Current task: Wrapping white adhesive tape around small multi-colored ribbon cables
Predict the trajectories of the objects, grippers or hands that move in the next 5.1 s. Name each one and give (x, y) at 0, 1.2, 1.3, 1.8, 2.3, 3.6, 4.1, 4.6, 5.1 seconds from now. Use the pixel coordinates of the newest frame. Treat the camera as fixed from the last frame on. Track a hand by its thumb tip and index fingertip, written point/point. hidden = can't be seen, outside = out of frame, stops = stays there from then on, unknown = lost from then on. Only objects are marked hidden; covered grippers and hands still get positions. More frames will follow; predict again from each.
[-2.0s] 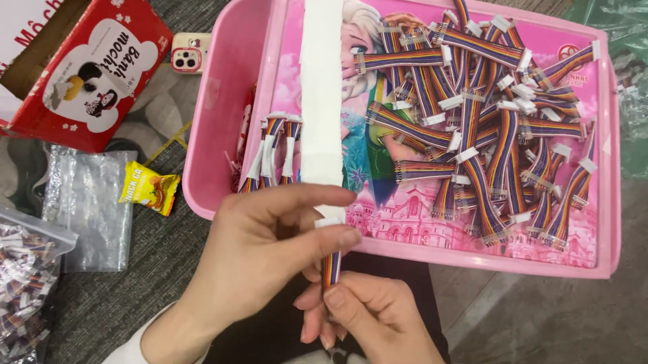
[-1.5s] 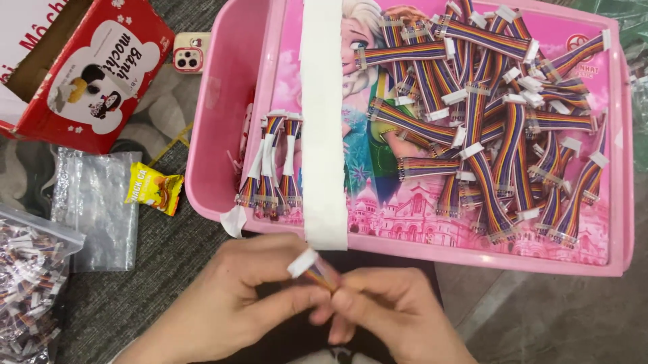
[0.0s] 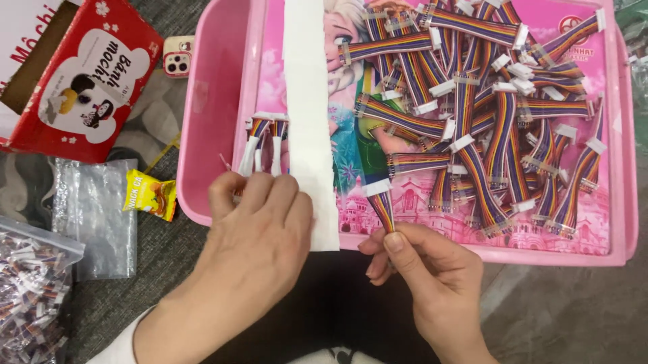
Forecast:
multi-colored ribbon cable: (389, 226) (372, 252) (381, 241) (376, 229) (364, 221) (349, 272) (345, 268) (334, 264) (253, 166)
piece of white tape: hidden (333, 292) (332, 269) (347, 263) (342, 234) (351, 273) (345, 268) (341, 266) (254, 165)
left hand: (302, 221)/(301, 211) (346, 301)/(329, 291) (348, 285)/(333, 252) (357, 280)/(341, 264) (361, 245)/(339, 246) (333, 283)/(334, 279) (329, 275)/(319, 271) (328, 290)/(353, 260) (252, 151)/(237, 177)
right hand: (395, 243)/(380, 230) (381, 267)/(357, 273) (392, 263)/(371, 255) (383, 257)/(378, 228) (374, 266)/(372, 227) (373, 282)/(363, 262) (353, 274)/(352, 264) (358, 279)/(334, 278) (422, 109)/(427, 108)

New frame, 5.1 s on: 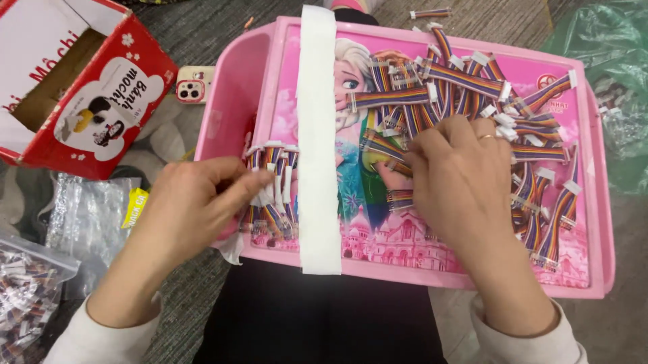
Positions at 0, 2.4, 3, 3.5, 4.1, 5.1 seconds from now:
multi-colored ribbon cable: (399, 153) hidden (324, 235) (359, 232) (379, 210) (375, 211)
left hand: (267, 178)/(249, 201) (213, 180)/(231, 129) (315, 220)/(331, 173) (289, 248)/(295, 233) (301, 235)/(301, 226) (309, 247)/(303, 226)
right hand: (415, 151)/(420, 151) (387, 244)/(378, 231) (340, 253)/(307, 267) (375, 266)/(363, 259) (380, 238)/(379, 221) (374, 234)/(372, 220)

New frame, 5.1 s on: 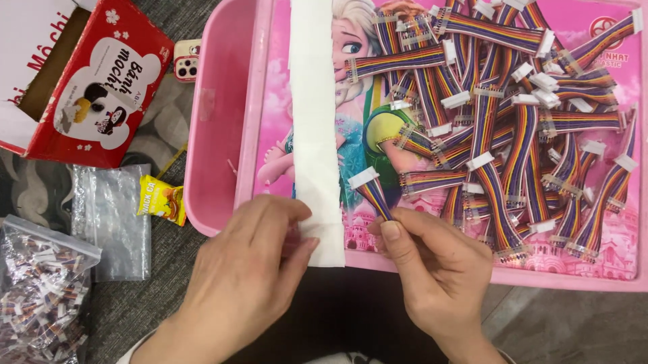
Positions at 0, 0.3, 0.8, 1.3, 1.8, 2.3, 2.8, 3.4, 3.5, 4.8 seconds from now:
multi-colored ribbon cable: (386, 214) (391, 209) (417, 294) (461, 279) (439, 308) (427, 274) (430, 283) (425, 286) (421, 290) (401, 281)
piece of white tape: (324, 248) (341, 281) (359, 256) (363, 265) (359, 252) (346, 271) (360, 271) (372, 243) (373, 241) (356, 218)
left hand: (313, 245)/(305, 223) (339, 318)/(330, 314) (323, 277)/(318, 254) (333, 285)/(321, 264) (346, 280)/(330, 231) (335, 307)/(344, 312) (332, 302)/(345, 287) (360, 282)/(357, 271) (358, 277)/(357, 262) (335, 264)/(335, 242)
right hand: (388, 231)/(386, 213) (393, 226)/(397, 208) (391, 294)/(383, 263) (412, 272)/(408, 246) (385, 281)/(393, 265) (403, 282)/(375, 285) (387, 302)/(376, 293) (385, 286)/(380, 265) (381, 282)/(376, 275) (368, 281)/(365, 270)

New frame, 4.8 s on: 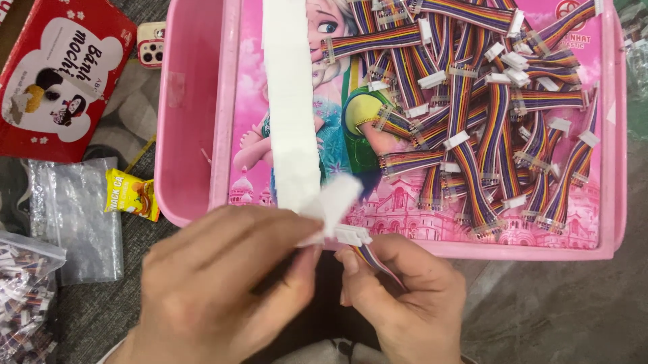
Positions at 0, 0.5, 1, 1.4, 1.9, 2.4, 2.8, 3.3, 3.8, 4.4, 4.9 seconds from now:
multi-colored ribbon cable: (381, 267) (390, 263) (394, 264) (372, 275) (370, 266) (379, 259) (379, 254) (381, 268) (409, 252) (430, 233) (427, 231)
piece of white tape: (332, 205) (340, 226) (349, 237) (352, 233) (335, 248) (339, 258) (328, 227) (340, 269) (355, 250) (374, 231) (368, 232)
piece of white tape: hidden hidden hidden hidden hidden hidden hidden hidden (212, 144) (213, 114) (212, 121)
left hand: (313, 252)/(311, 230) (328, 260)/(329, 246) (313, 258)/(319, 227) (321, 267)/(318, 257) (309, 267)/(308, 259) (304, 249)/(303, 238) (314, 263)/(306, 256) (316, 277)/(307, 271) (188, 162)/(185, 165) (224, 133)/(194, 124) (210, 125)/(161, 93)
right hand: (348, 268)/(344, 258) (357, 268)/(353, 252) (359, 272)/(358, 259) (343, 277)/(347, 264) (340, 285)/(338, 273) (351, 285)/(351, 280) (347, 277)/(346, 260) (349, 284)/(346, 285) (378, 274)/(373, 267) (402, 258)/(387, 229) (402, 258)/(385, 246)

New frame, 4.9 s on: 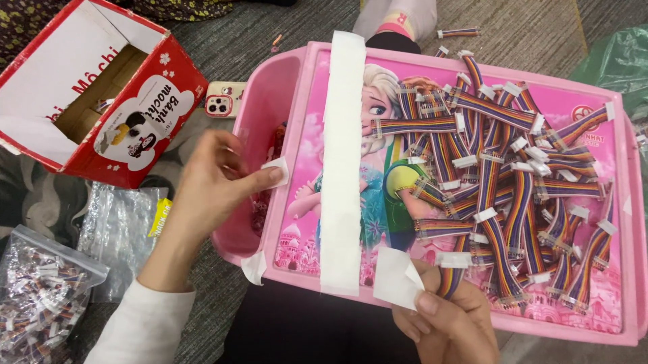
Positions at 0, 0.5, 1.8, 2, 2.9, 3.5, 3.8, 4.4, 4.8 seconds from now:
multi-colored ribbon cable: (449, 283) (428, 273) (447, 292) (451, 272) (435, 269) (390, 288) (380, 284) (376, 265) (371, 261)
piece of white tape: (397, 279) (376, 282) (370, 294) (374, 269) (352, 276) (404, 214) (393, 198) (369, 282) (364, 275)
left hand: (274, 175)/(238, 147) (354, 293)/(368, 278) (349, 289)/(348, 273) (350, 277)/(348, 263) (357, 304)/(354, 264) (369, 285)/(378, 213) (370, 287)/(374, 212) (366, 289)/(361, 279) (370, 278)/(357, 276)
right hand: (426, 305)/(412, 293) (406, 301)/(397, 290) (391, 313)/(402, 310) (412, 282)/(405, 273) (419, 268)/(384, 245) (380, 302)/(340, 301) (391, 289)/(360, 281) (384, 292)/(382, 267) (373, 292)/(369, 266)

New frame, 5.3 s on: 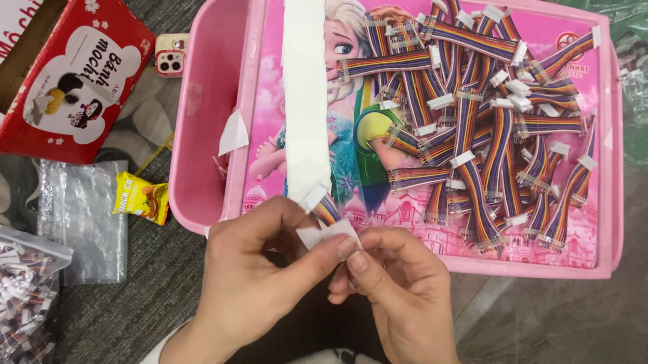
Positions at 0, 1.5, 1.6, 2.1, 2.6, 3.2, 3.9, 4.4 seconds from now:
multi-colored ribbon cable: (341, 233) (338, 277) (345, 271) (359, 289) (413, 221) (393, 217) stops
multi-colored ribbon cable: (476, 200) (476, 200) (476, 200) (476, 200) (494, 203) (346, 255) (340, 278) (382, 232)
piece of white tape: (330, 239) (337, 277) (345, 271) (363, 290) (416, 222) (392, 216) stops
left hand: (339, 248)/(320, 247) (329, 285)/(323, 283) (331, 282)/(331, 269) (349, 292)/(356, 270) (400, 221)/(439, 176) (356, 215)/(377, 195) (330, 290)/(330, 284) (218, 136)/(222, 130)
right hand: (358, 263)/(358, 242) (355, 293)/(350, 280) (363, 286)/(357, 277) (375, 299)/(372, 287) (495, 218)/(504, 215) (359, 287)/(345, 285) (352, 290)/(327, 290) (391, 249)/(367, 238)

